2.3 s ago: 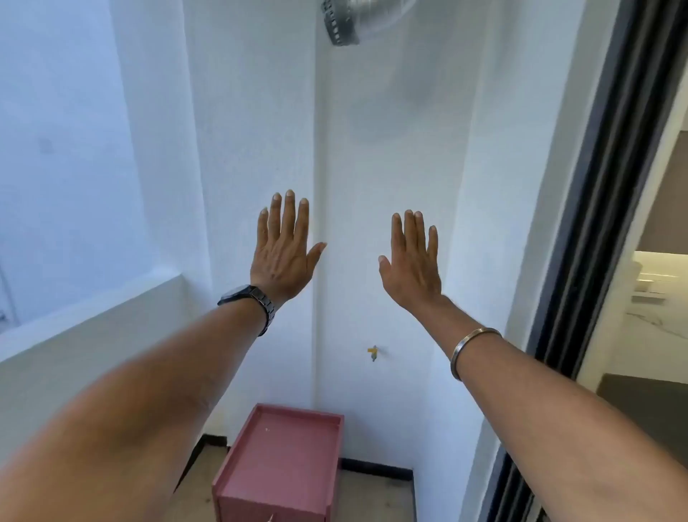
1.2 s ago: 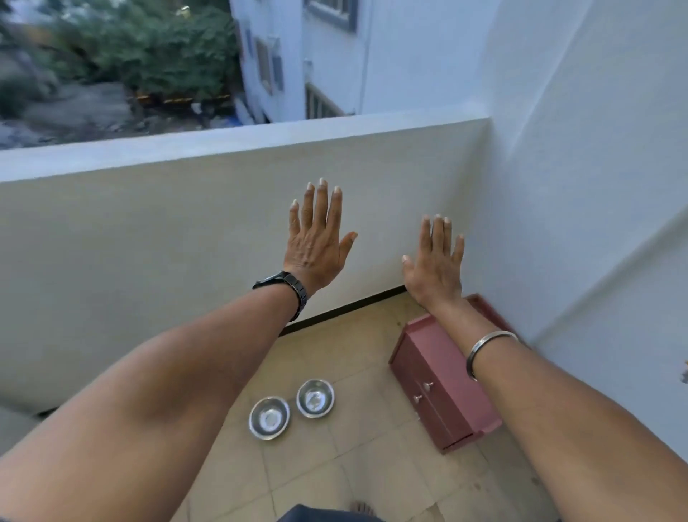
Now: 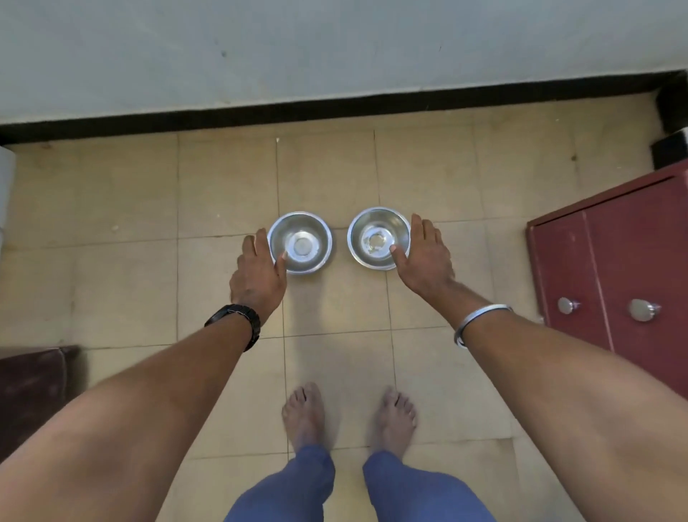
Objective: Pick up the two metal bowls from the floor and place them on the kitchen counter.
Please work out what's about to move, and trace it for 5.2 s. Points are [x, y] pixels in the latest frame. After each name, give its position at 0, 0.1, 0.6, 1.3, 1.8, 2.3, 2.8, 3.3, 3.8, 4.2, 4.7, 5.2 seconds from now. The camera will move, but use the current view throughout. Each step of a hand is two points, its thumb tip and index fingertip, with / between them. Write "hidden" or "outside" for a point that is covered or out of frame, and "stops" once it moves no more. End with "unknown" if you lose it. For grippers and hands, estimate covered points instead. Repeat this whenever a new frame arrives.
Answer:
steel bowl: [300, 242] [300, 242] [299, 243] [294, 188] hidden hidden hidden hidden hidden hidden hidden hidden
steel bowl: [380, 238] [380, 238] [377, 239] [483, 195] hidden hidden hidden hidden hidden hidden hidden hidden
left hand: [282, 254]/[261, 233] [283, 254]/[265, 234] [277, 260]/[268, 247] [223, 221]/[230, 197] unknown
right hand: [394, 247]/[417, 220] [394, 247]/[415, 222] [401, 253]/[411, 233] [531, 248]/[522, 212] unknown

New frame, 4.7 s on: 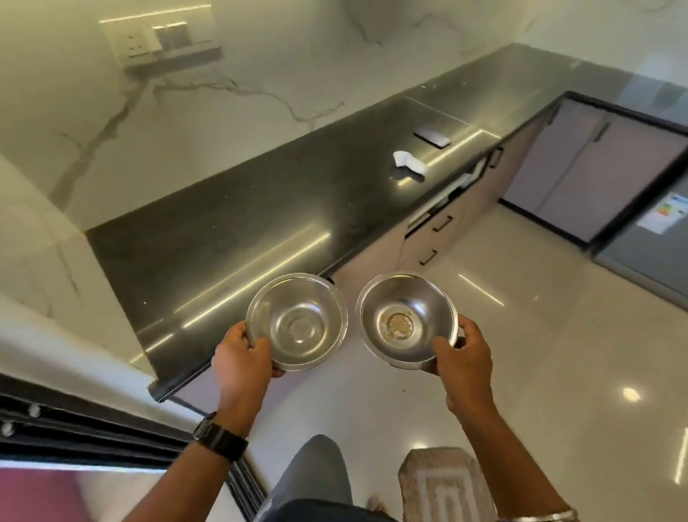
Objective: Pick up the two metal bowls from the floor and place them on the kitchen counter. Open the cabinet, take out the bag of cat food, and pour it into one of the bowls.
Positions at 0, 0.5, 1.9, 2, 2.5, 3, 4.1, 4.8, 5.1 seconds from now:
steel bowl: [297, 321] [266, 258] [245, 244] [245, 243] [273, 198] [273, 198] [273, 198] [273, 198] hidden
steel bowl: [407, 320] [347, 240] [302, 215] [302, 214] [302, 197] stops
left hand: [259, 346]/[261, 328] [241, 286]/[237, 273] [236, 269]/[223, 270] [235, 265]/[217, 272] [238, 144]/[207, 137] outside outside outside outside
right hand: [432, 342]/[445, 316] [371, 248]/[373, 229] [321, 213]/[322, 203] [323, 210]/[324, 201] [304, 126]/[306, 111] outside outside outside outside

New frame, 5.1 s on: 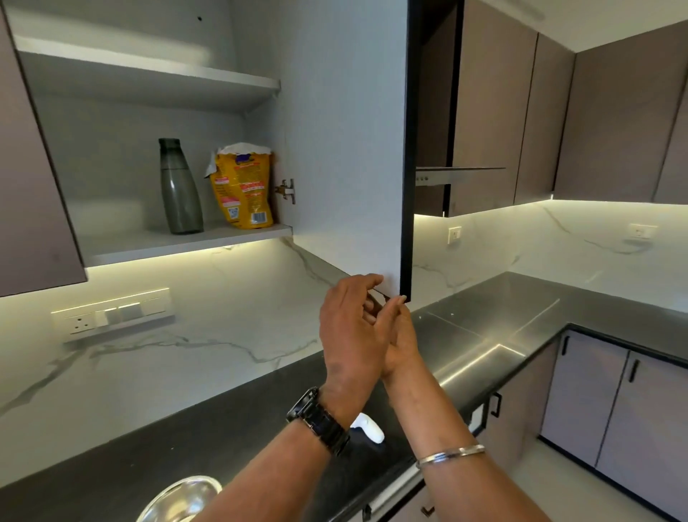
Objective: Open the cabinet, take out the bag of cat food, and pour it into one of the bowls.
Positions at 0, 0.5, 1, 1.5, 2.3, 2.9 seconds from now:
cabinet door with paper sheet: [346, 135] [381, 151] stops
yellow cat food bag: [242, 187] [242, 187] [242, 187] [243, 187] [243, 183] [239, 237]
left hand: [399, 298]/[377, 279] [300, 265]/[292, 254] [237, 203]/[236, 198] [225, 192]/[235, 191] [211, 189]/[233, 189] [180, 230]/[216, 231]
right hand: [377, 287]/[357, 288] [292, 268]/[289, 272] [236, 209]/[247, 196] [234, 202]/[260, 191] [234, 208]/[249, 195] [237, 261]/[257, 245]

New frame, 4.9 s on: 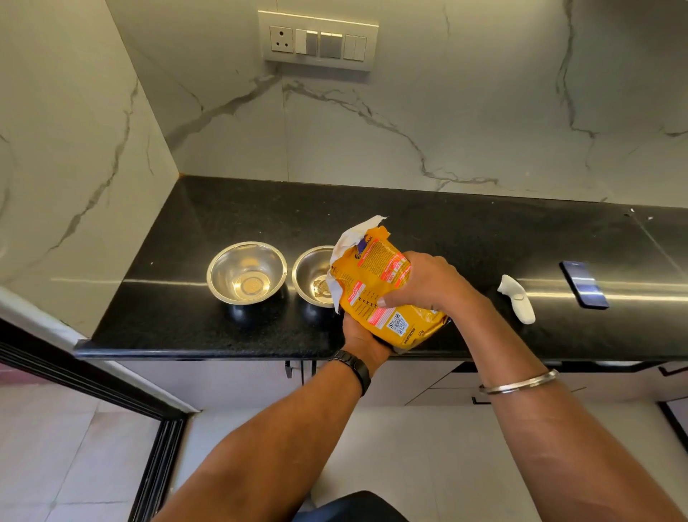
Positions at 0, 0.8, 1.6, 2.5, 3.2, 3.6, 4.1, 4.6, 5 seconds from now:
yellow cat food bag: [381, 287] [378, 288] [377, 287] [377, 287] [382, 296] [386, 302] [393, 303] [418, 292] [438, 264]
left hand: [361, 288]/[386, 292] [359, 293]/[390, 296] [359, 294]/[393, 298] [364, 296]/[389, 297] [356, 300]/[376, 306] [346, 301]/[367, 303] [347, 294]/[352, 291] [369, 268]/[375, 273] [382, 230]/[391, 240]
right hand: [375, 303]/[393, 268] [371, 298]/[393, 262] [371, 295]/[394, 258] [374, 291]/[393, 259] [378, 305]/[394, 284] [387, 312]/[399, 290] [398, 325]/[408, 295] [408, 324]/[418, 297] [423, 303]/[436, 272]

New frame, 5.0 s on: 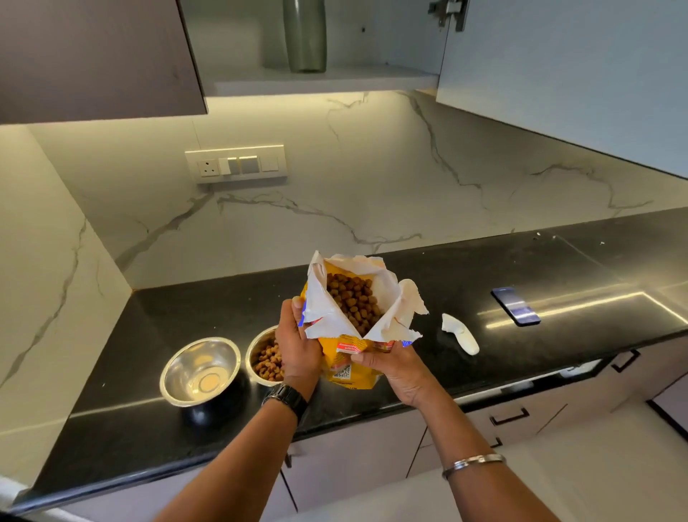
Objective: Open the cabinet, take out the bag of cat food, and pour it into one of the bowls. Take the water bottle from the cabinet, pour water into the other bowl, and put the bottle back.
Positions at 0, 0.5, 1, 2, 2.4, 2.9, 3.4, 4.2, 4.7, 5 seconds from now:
yellow cat food bag: [353, 321] [368, 222] [400, 54] [396, 9] [398, 19] [387, 42] stops
green translucent water bottle: [305, 32] [305, 32] [305, 32] [305, 32] [305, 32] [305, 32] outside outside [277, 164] [260, 284]
left hand: [304, 303]/[313, 309] [319, 190]/[322, 186] outside outside outside/[384, 23] [351, 3]/[351, 1] [323, 25]/[301, 14] [315, 21]/outside [315, 215]/[270, 181] [291, 303]/[253, 282]
right hand: [353, 358]/[362, 328] [362, 233]/[379, 205] [372, 32]/[406, 3] [375, 13]/outside [364, 46]/[417, 16] [350, 43]/[366, 30] [296, 38]/[310, 26] [279, 53]/[318, 16] [279, 235]/[309, 182] [262, 326]/[277, 273]

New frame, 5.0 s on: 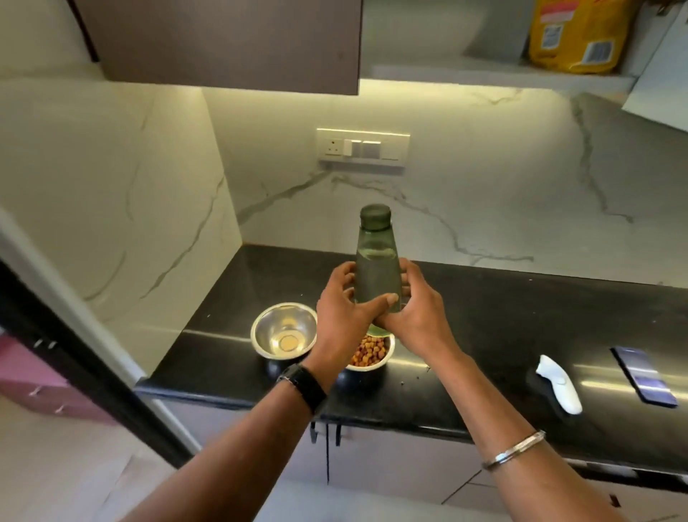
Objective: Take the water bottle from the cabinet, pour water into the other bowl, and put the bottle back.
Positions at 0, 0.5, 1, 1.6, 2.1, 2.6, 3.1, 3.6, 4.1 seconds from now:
green translucent water bottle: [377, 271] [340, 328] [335, 342] [336, 347] [337, 350] stops
left hand: [395, 297]/[361, 265] [357, 341]/[335, 325] [345, 348]/[336, 340] [341, 349]/[339, 350] [341, 351]/[340, 354] stops
right hand: [362, 311]/[387, 264] [336, 364]/[350, 314] [335, 374]/[340, 328] [340, 376]/[340, 336] [341, 377]/[341, 340] stops

